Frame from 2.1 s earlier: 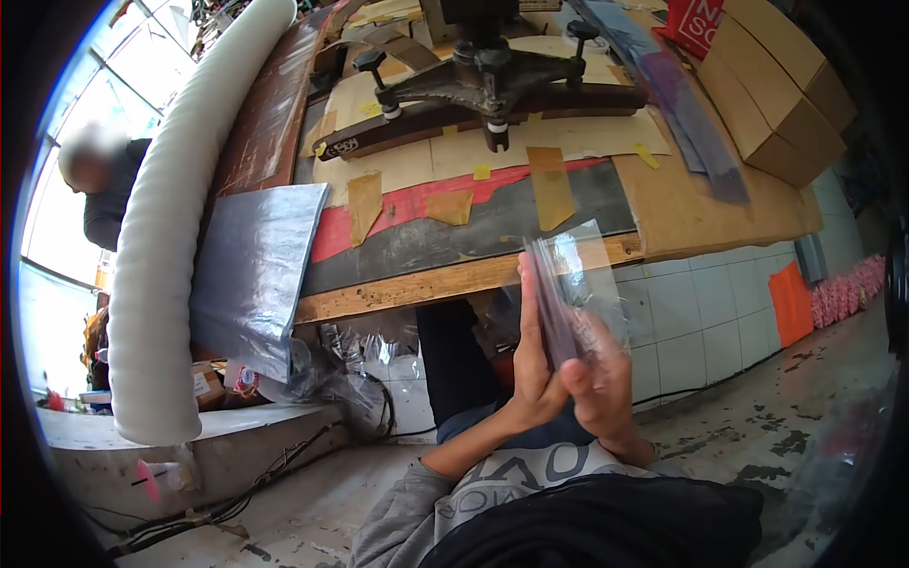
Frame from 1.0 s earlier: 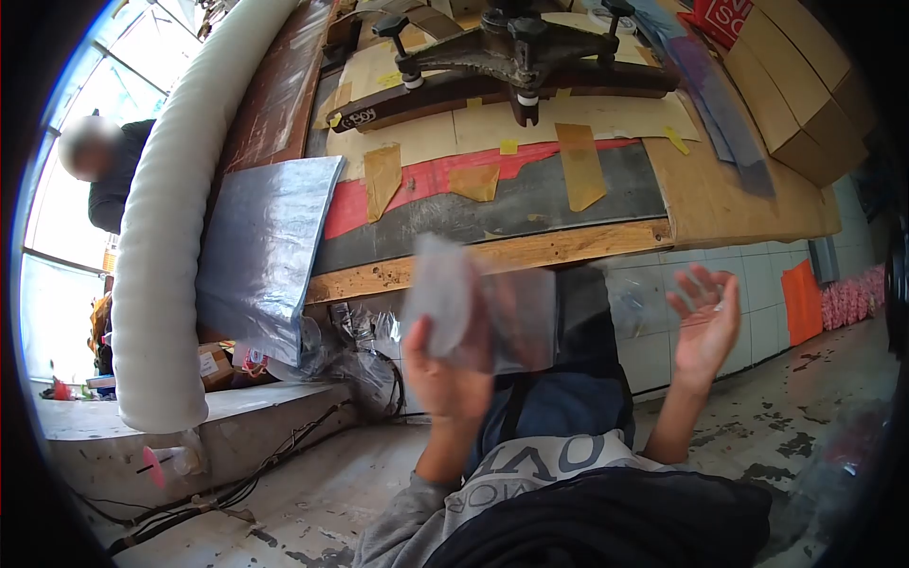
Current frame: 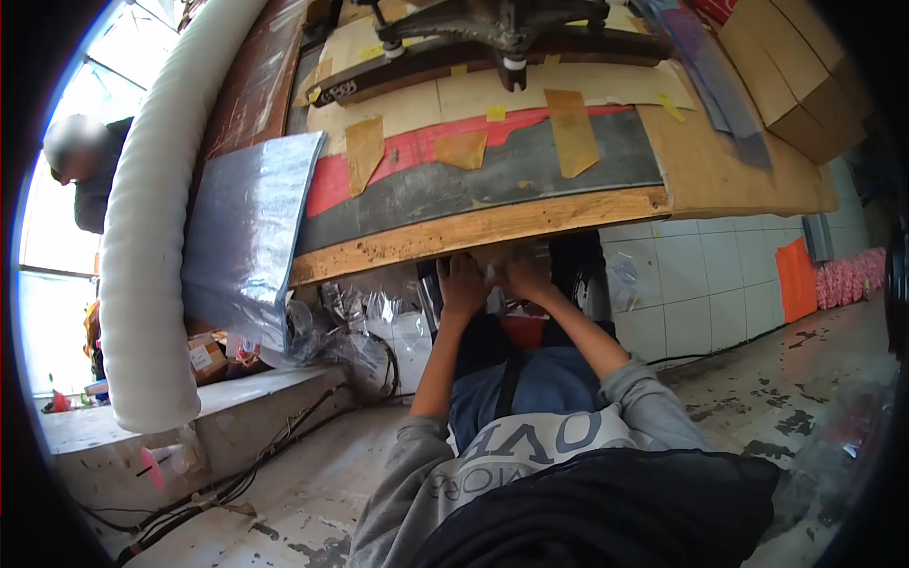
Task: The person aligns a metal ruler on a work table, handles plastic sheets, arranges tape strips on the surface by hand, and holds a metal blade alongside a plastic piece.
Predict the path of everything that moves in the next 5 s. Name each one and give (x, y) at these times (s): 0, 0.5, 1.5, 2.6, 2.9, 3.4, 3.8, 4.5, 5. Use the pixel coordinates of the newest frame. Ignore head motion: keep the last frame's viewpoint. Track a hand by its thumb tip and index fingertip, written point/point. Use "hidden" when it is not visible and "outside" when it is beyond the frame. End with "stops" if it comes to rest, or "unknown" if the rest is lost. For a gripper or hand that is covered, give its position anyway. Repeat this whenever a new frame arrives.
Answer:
clear plastic sheet: hidden hidden hidden (546, 267) (561, 260) (553, 264) (547, 262) (549, 232) (547, 234)
left hand: (486, 280)/(468, 262) (329, 339)/(317, 334) (640, 523)/(616, 542) (532, 309)/(510, 244) (494, 342)/(530, 276) (541, 528)/(670, 547) (547, 548)/outside (534, 325)/(481, 287) (510, 291)/(513, 273)
right hand: (499, 270)/(509, 252) (649, 264)/(643, 266) (588, 326)/(574, 314) (636, 205)/(652, 151) (588, 289)/(590, 233) (591, 262)/(579, 199) (582, 253)/(570, 190) (581, 216)/(568, 160) (579, 208)/(564, 152)

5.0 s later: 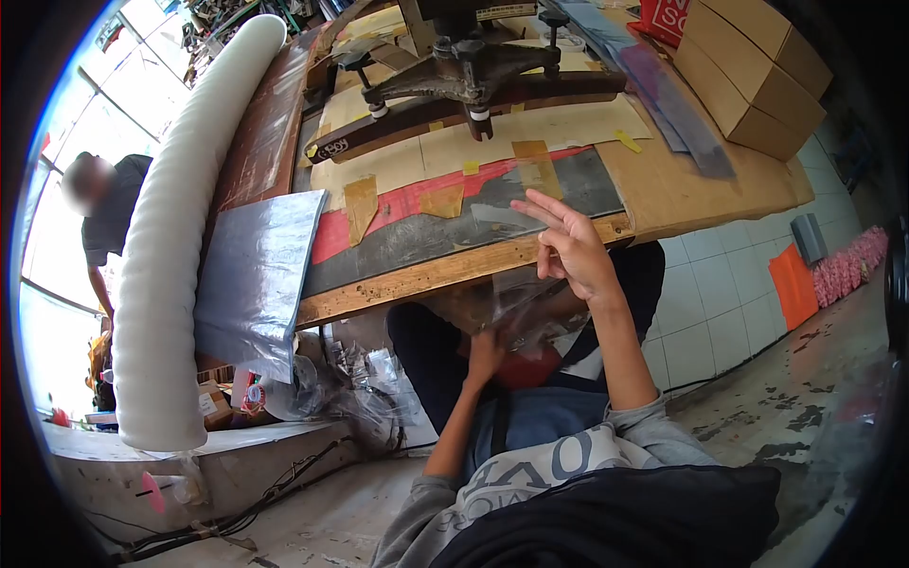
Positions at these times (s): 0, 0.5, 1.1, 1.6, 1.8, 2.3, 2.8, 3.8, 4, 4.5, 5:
clear plastic sheet: (520, 267) (517, 251) (513, 232) (497, 211) (496, 211) (495, 208) (495, 207) (493, 201) (494, 202) (504, 199) (508, 203)
left hand: (501, 332)/(503, 315) (485, 349)/(497, 343) (488, 224)/(484, 192) (482, 223)/(480, 189) stops
right hand: (544, 239)/(530, 194) (541, 243)/(525, 198) (554, 216)/(559, 182) (495, 226)/(512, 182) (499, 219)/(511, 179) (497, 212)/(514, 173) (501, 208)/(513, 175) (505, 208)/(512, 173) (506, 205)/(513, 174) (528, 208)/(530, 210) (528, 212)/(530, 209)

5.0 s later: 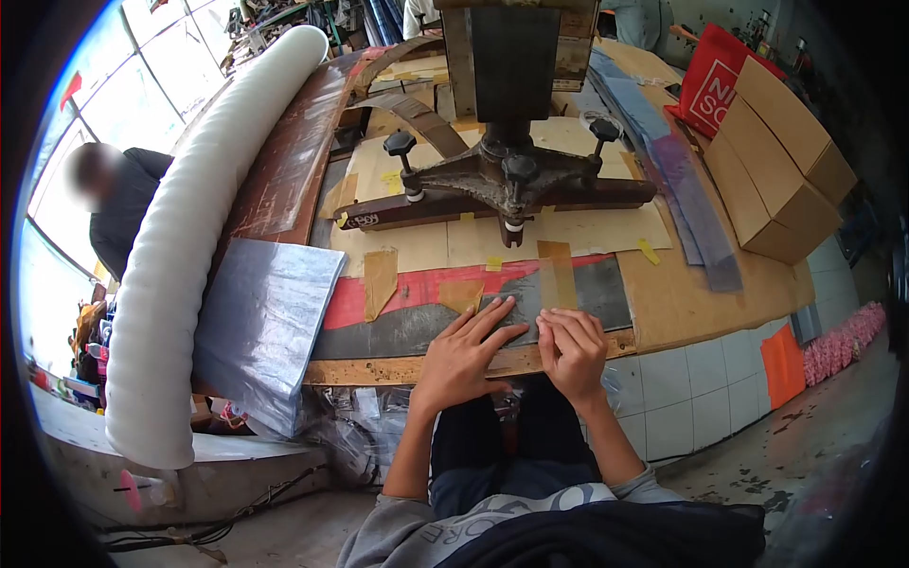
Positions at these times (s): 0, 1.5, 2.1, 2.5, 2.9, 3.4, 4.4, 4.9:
clear plastic sheet: (525, 312) (522, 315) (522, 317) (522, 313) (523, 313) (524, 312) (520, 325) (505, 334)
left hand: (508, 390)/(525, 324) (487, 357)/(509, 330) (485, 358)/(509, 331) (486, 358)/(508, 333) (487, 359)/(509, 333) (485, 360)/(509, 332) (516, 381)/(520, 343) (483, 359)/(495, 330)

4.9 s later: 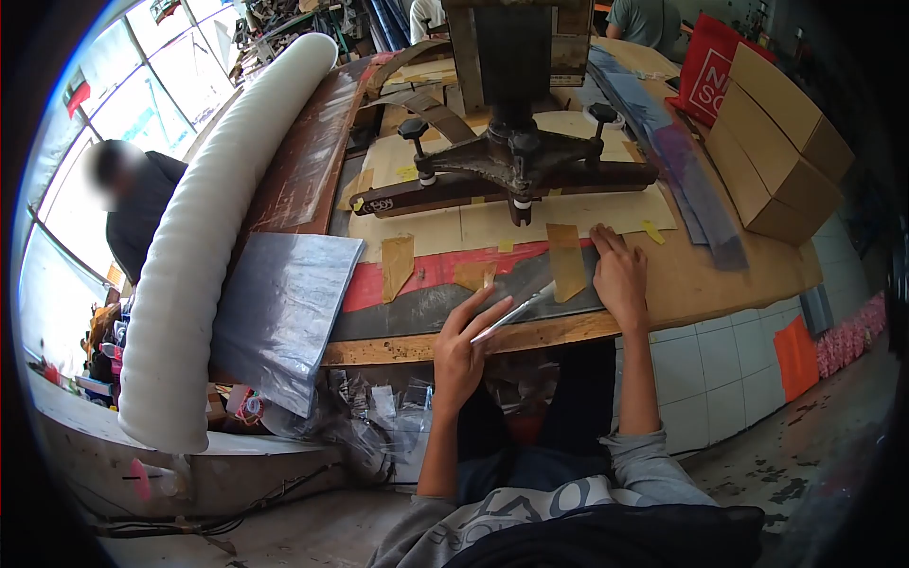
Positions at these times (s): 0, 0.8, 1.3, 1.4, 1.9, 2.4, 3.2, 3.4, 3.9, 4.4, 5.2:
clear plastic sheet: (517, 304) (553, 370) (554, 375) (554, 373) (533, 340) (523, 304) stops
left hand: (497, 327)/(508, 300) (529, 398)/(541, 362) (532, 403)/(545, 366) (532, 401)/(544, 363) (513, 348)/(529, 317) (500, 332)/(520, 305) (500, 330)/(515, 301) unknown
right hand: (604, 258)/(596, 231) (567, 237)/(559, 214) (577, 252)/(556, 231) (580, 270)/(557, 248) (565, 246)/(541, 220) (536, 286)/(547, 252) unknown

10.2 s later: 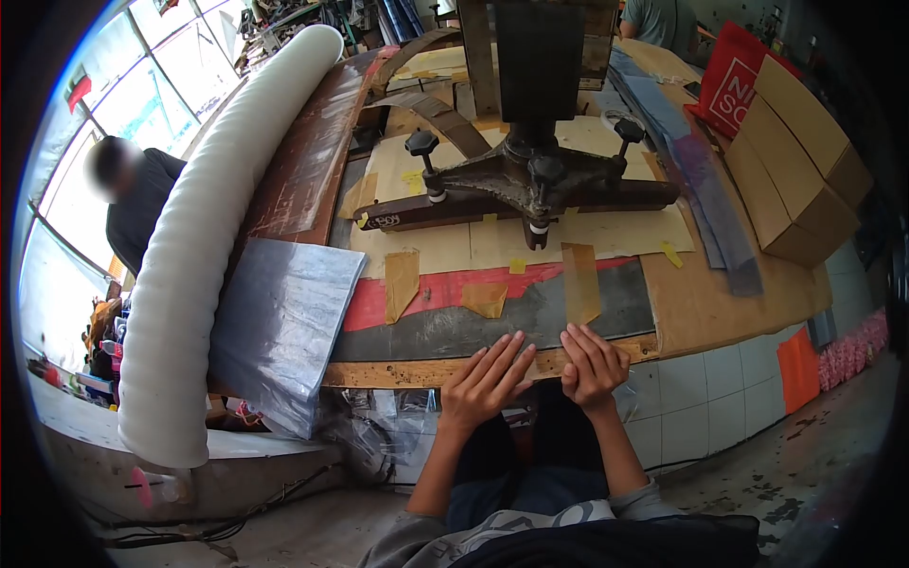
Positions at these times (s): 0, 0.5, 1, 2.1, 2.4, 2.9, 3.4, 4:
left hand: (531, 376)/(532, 344) (534, 373)/(527, 343) (536, 373)/(525, 344) (537, 372)/(525, 343) (535, 379)/(536, 344) (533, 379)/(543, 349) (510, 364)/(525, 338) (488, 346)/(508, 329)
right hand: (569, 360)/(567, 333) (568, 359)/(566, 334) (569, 358)/(567, 334) (569, 358)/(566, 334) (574, 350)/(568, 336) (608, 283)/(610, 258) (608, 284)/(609, 260) unknown

